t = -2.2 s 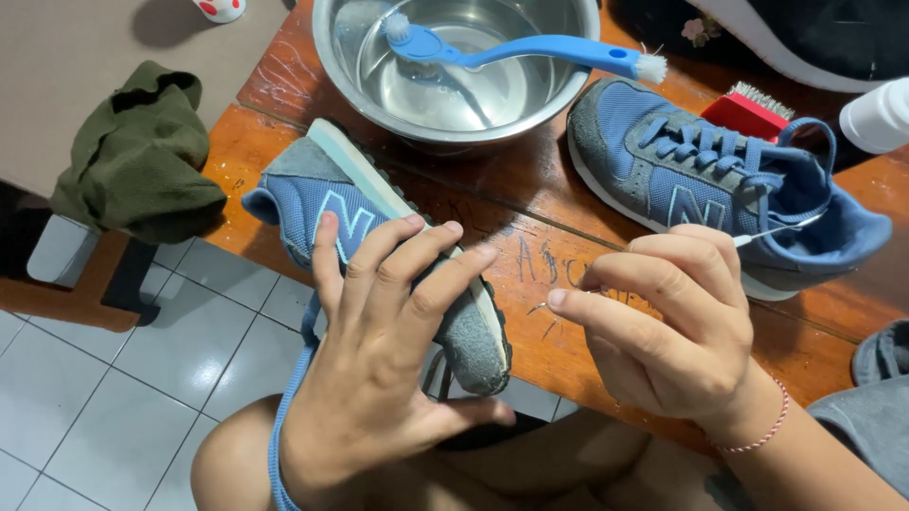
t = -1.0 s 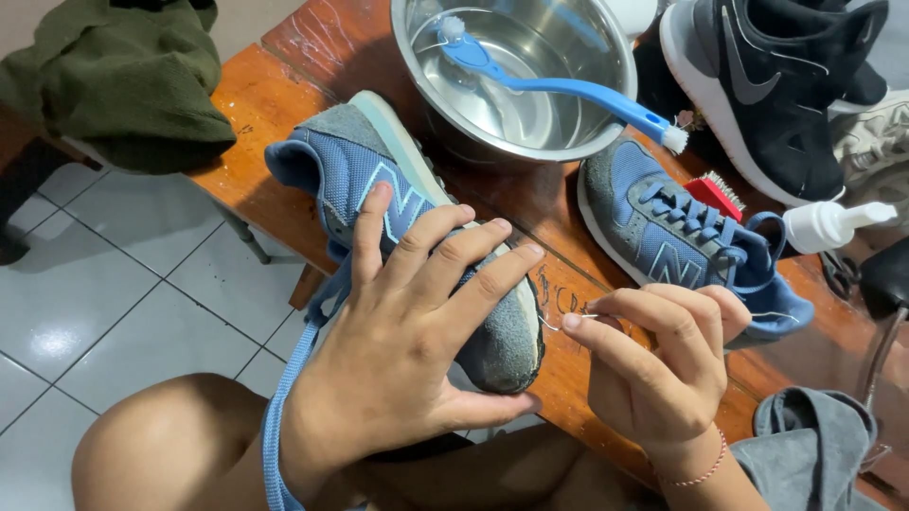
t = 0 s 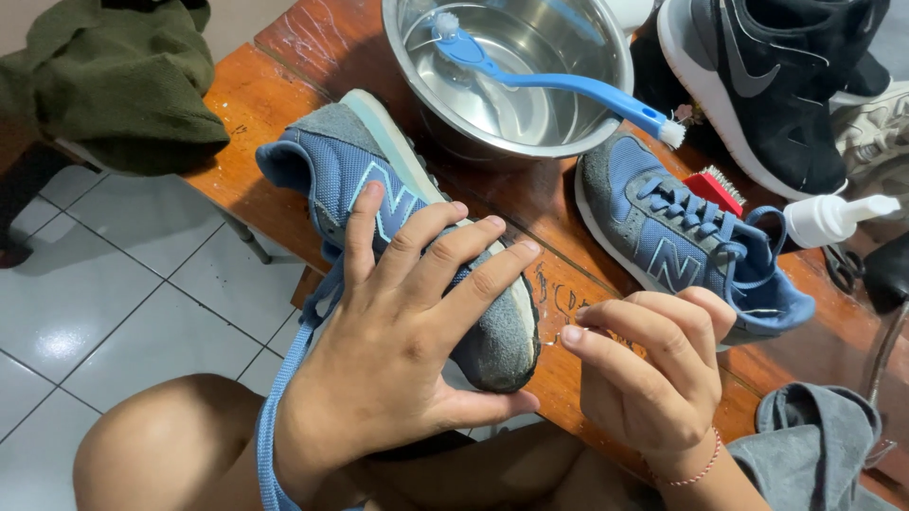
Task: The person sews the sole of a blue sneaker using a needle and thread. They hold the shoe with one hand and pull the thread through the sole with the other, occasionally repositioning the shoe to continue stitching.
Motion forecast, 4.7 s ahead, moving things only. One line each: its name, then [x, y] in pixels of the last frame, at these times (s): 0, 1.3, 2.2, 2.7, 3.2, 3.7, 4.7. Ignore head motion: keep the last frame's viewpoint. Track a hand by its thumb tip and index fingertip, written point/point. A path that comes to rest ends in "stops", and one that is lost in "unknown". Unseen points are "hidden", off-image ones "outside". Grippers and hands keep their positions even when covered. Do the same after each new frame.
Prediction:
blue sneaker: [401, 230] [431, 234] [419, 231] [424, 227] [425, 223] [436, 217] [445, 216]
thin metal hooked needle tool: [659, 324] [676, 333] [667, 332] [663, 326] [665, 323] [674, 317] [701, 284]
left hand: [546, 409]/[527, 248] [519, 344]/[523, 333] [516, 406]/[511, 358] [486, 379]/[489, 383] [508, 385]/[519, 341] [536, 299]/[560, 289] [539, 289]/[544, 259]
right hand: [600, 328]/[570, 331] [611, 355]/[570, 353] [610, 360]/[577, 354] [609, 352]/[582, 347] [609, 350]/[586, 343] [607, 319]/[599, 319] [605, 298]/[611, 296]

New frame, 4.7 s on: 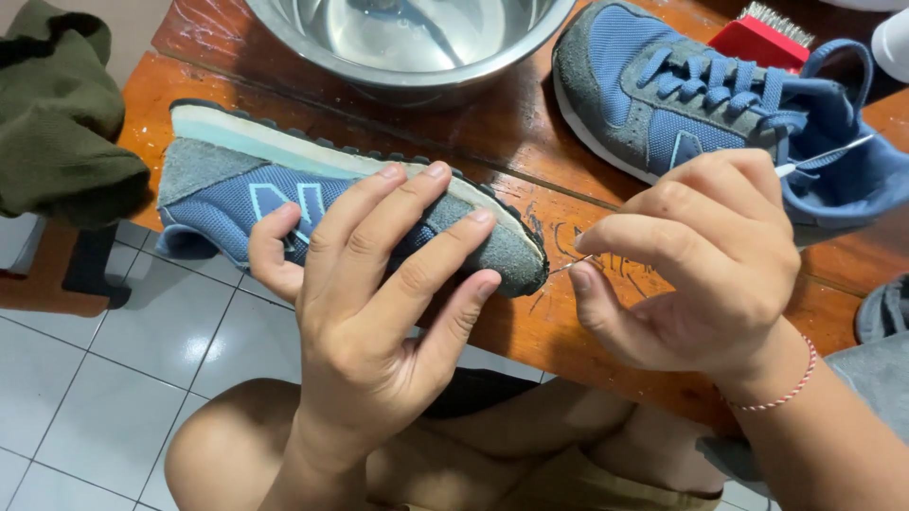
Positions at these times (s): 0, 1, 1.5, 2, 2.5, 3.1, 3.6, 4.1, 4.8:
thin metal hooked needle tool: [707, 203] [705, 208] [703, 206] [691, 211] [689, 214] stops
right hand: [576, 252]/[590, 243] [564, 236]/[585, 242] [568, 234]/[587, 241] [569, 232]/[584, 233] [566, 238]/[583, 242] [561, 236]/[580, 239] [560, 242]/[574, 237] stops

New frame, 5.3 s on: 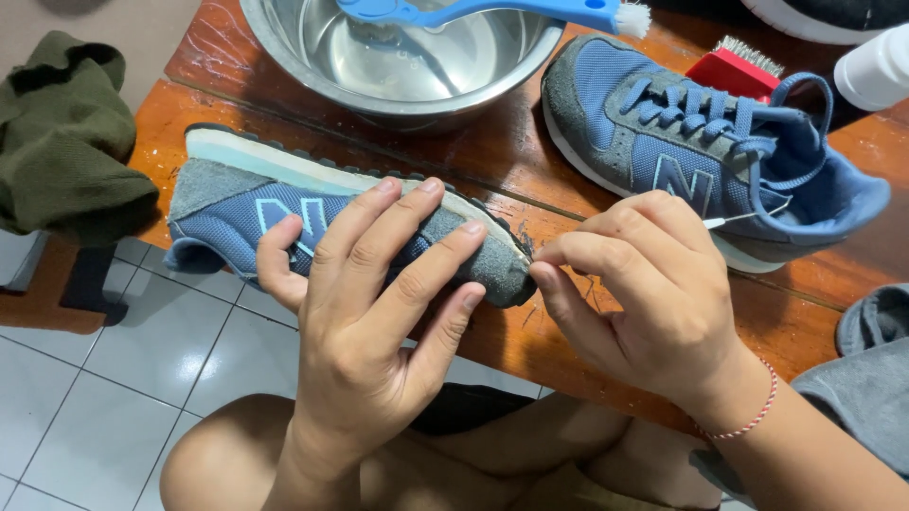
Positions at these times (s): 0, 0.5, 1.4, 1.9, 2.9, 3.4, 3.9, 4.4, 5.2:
blue sneaker: [341, 219] [342, 219] [341, 218] [343, 218] [347, 214] [315, 276] stops
thin metal hooked needle tool: [659, 234] [671, 230] [685, 225] [694, 224] [685, 226] [680, 253] [683, 256] [698, 257] [705, 251]
left hand: [472, 274]/[478, 230] [472, 274]/[477, 231] [469, 274]/[475, 230] [469, 274]/[475, 230] [494, 257]/[472, 183] [434, 355]/[461, 245] [433, 368]/[462, 244] stops
right hand: [540, 262]/[552, 258] [543, 263]/[560, 267] [547, 265]/[573, 277] [548, 261]/[570, 275] [598, 231]/[582, 237] [582, 348]/[543, 299] [566, 320]/[547, 320] [560, 304]/[556, 310] [565, 292]/[563, 299]

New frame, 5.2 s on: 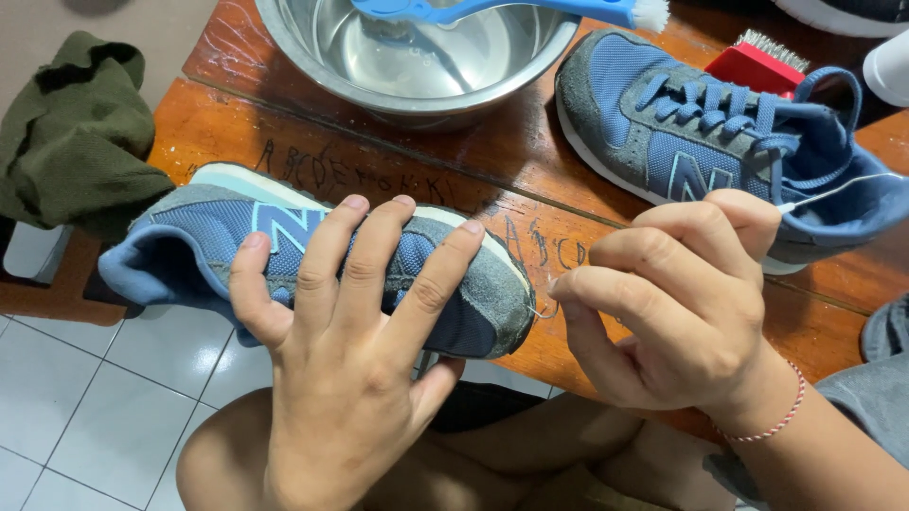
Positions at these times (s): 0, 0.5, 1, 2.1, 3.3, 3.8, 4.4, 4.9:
thin metal hooked needle tool: [713, 238] [712, 239] [710, 240] [688, 231] [691, 228] [694, 228] stops

